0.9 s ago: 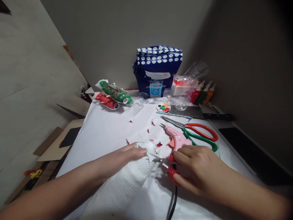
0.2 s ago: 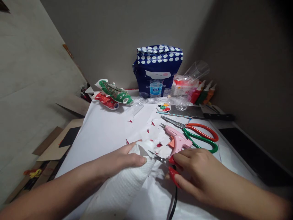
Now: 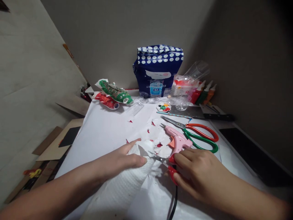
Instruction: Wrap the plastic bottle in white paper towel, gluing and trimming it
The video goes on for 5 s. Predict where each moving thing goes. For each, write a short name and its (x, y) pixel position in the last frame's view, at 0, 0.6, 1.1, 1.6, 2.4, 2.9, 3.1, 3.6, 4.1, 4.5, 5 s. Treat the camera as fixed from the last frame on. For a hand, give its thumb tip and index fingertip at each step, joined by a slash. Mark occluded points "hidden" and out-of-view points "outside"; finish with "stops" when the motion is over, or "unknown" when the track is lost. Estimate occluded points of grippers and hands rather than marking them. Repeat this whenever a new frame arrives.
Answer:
small red-handled scissors: (167, 162) (167, 161) (168, 161) (167, 162) (167, 163) (167, 161) (169, 167) (167, 161) (173, 160) (170, 156) (169, 161)
left hand: (149, 159)/(154, 142) (147, 160)/(154, 142) (145, 161)/(160, 152) (145, 162)/(163, 155) (148, 165)/(161, 151) (149, 162)/(158, 148) (146, 161)/(160, 151) (143, 161)/(160, 154) (143, 160)/(158, 155) (143, 164)/(160, 161) (144, 164)/(162, 151)
right hand: (174, 170)/(177, 173) (172, 166)/(178, 171) (175, 170)/(180, 171) (175, 170)/(180, 172) (174, 171)/(179, 170) (174, 164)/(179, 167) (174, 170)/(177, 168) (176, 169)/(178, 168) (178, 165)/(184, 168) (178, 160)/(182, 162) (177, 165)/(180, 166)

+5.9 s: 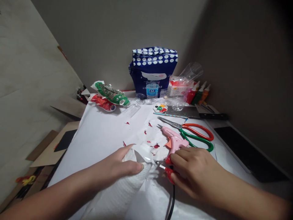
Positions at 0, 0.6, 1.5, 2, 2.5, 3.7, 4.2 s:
bottle wrapped in white paper towel: (120, 189) (120, 190) (118, 192) (136, 180) (132, 215) (132, 182) (134, 182)
small red-handled scissors: (163, 166) (163, 164) (164, 174) (175, 152) (188, 147) (167, 156) (169, 160)
left hand: (145, 166)/(154, 145) (145, 163)/(147, 147) (147, 164)/(148, 149) (155, 183)/(147, 146) (155, 175)/(162, 174) (152, 149)/(153, 138) (150, 150)/(149, 155)
right hand: (170, 170)/(175, 173) (170, 170)/(174, 173) (170, 171)/(176, 176) (161, 168)/(160, 149) (171, 165)/(168, 147) (176, 166)/(180, 167) (177, 173)/(184, 177)

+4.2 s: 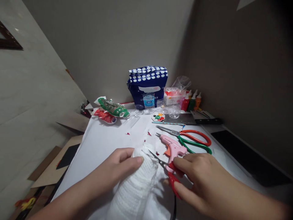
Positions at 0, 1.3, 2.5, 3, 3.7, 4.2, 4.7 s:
bottle wrapped in white paper towel: (132, 188) (125, 189) (126, 190) (124, 194) (125, 195) (123, 191) (119, 187)
small red-handled scissors: (167, 167) (162, 173) (167, 171) (163, 173) (163, 176) (163, 178) (178, 137)
left hand: (146, 157)/(147, 163) (144, 159)/(144, 154) (145, 161)/(144, 152) (146, 163)/(142, 156) (147, 168)/(142, 161) (142, 161)/(141, 158) (127, 150)/(140, 152)
right hand: (173, 179)/(181, 183) (163, 184)/(180, 191) (171, 180)/(178, 188) (169, 181)/(177, 188) (169, 182)/(177, 189) (163, 163)/(168, 166) (185, 138)/(185, 144)

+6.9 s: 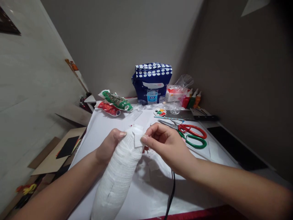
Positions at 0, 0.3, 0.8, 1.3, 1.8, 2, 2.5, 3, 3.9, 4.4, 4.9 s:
bottle wrapped in white paper towel: (117, 177) (122, 174) (131, 172) (127, 172) (128, 169) (128, 170) (127, 175) (124, 177) (122, 179) (123, 179) (124, 177)
small square paper towel scrap: (139, 141) (145, 140) (159, 124) hidden hidden hidden hidden hidden hidden hidden hidden
long paper towel strip: (216, 150) (216, 150) (216, 150) (216, 150) (216, 157) (214, 149) (172, 140) (143, 146) (145, 148) (146, 149) (149, 149)
left hand: (126, 134)/(138, 146) (133, 136)/(140, 146) (141, 139)/(150, 143) (133, 136)/(146, 142) (132, 134)/(145, 137) (131, 134)/(146, 136) (132, 134)/(146, 138) (126, 129)/(141, 132) (133, 134)/(141, 134) (134, 142)/(145, 143) (133, 138)/(145, 140)
right hand: (141, 138)/(147, 139) (143, 137)/(149, 138) (154, 126)/(158, 128) (177, 130)/(179, 134) (213, 143)/(212, 144) (215, 132)/(217, 136) (169, 139)/(168, 124) (136, 137)/(134, 122) (132, 143)/(128, 123) (135, 161)/(146, 142) (137, 146)/(149, 147)

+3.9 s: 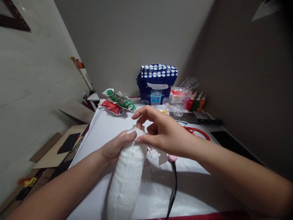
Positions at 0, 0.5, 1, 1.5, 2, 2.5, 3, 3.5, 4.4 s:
bottle wrapped in white paper towel: (126, 177) (127, 177) (127, 175) (131, 174) (130, 173) stops
long paper towel strip: (151, 147) (152, 149) (155, 149) (154, 149) (155, 150) (154, 151) (154, 149) (149, 144) (148, 141)
left hand: (138, 132)/(145, 134) (139, 141)/(149, 142) (138, 137)/(149, 139) (143, 140)/(156, 138) (146, 145)/(152, 136) (147, 141)/(149, 141) (143, 142)/(151, 145) (140, 134)/(148, 148) (141, 131)/(148, 141)
right hand: (137, 141)/(134, 121) (140, 159)/(151, 141) (143, 145)/(153, 147) (146, 146)/(157, 151) (148, 138)/(159, 153) (147, 140)/(157, 151) (146, 145)/(157, 153) (143, 142)/(155, 147) (186, 128)/(187, 125)

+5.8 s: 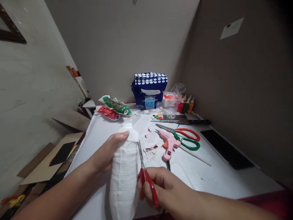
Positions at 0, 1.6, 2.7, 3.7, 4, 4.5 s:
bottle wrapped in white paper towel: (125, 175) (127, 172) (123, 169) (116, 159) stops
small red-handled scissors: (144, 172) (148, 155) (184, 131) (189, 131) stops
long paper towel strip: (139, 139) (143, 144) (144, 155) (149, 140) (194, 115) (217, 137)
left hand: (131, 132)/(139, 140) (132, 135)/(141, 146) (126, 127)/(134, 129) unknown
right hand: (140, 187)/(146, 199) (145, 172)/(156, 179) (189, 128)/(190, 131) (145, 138)/(145, 140) (199, 113)/(194, 115) (154, 151)/(145, 150)

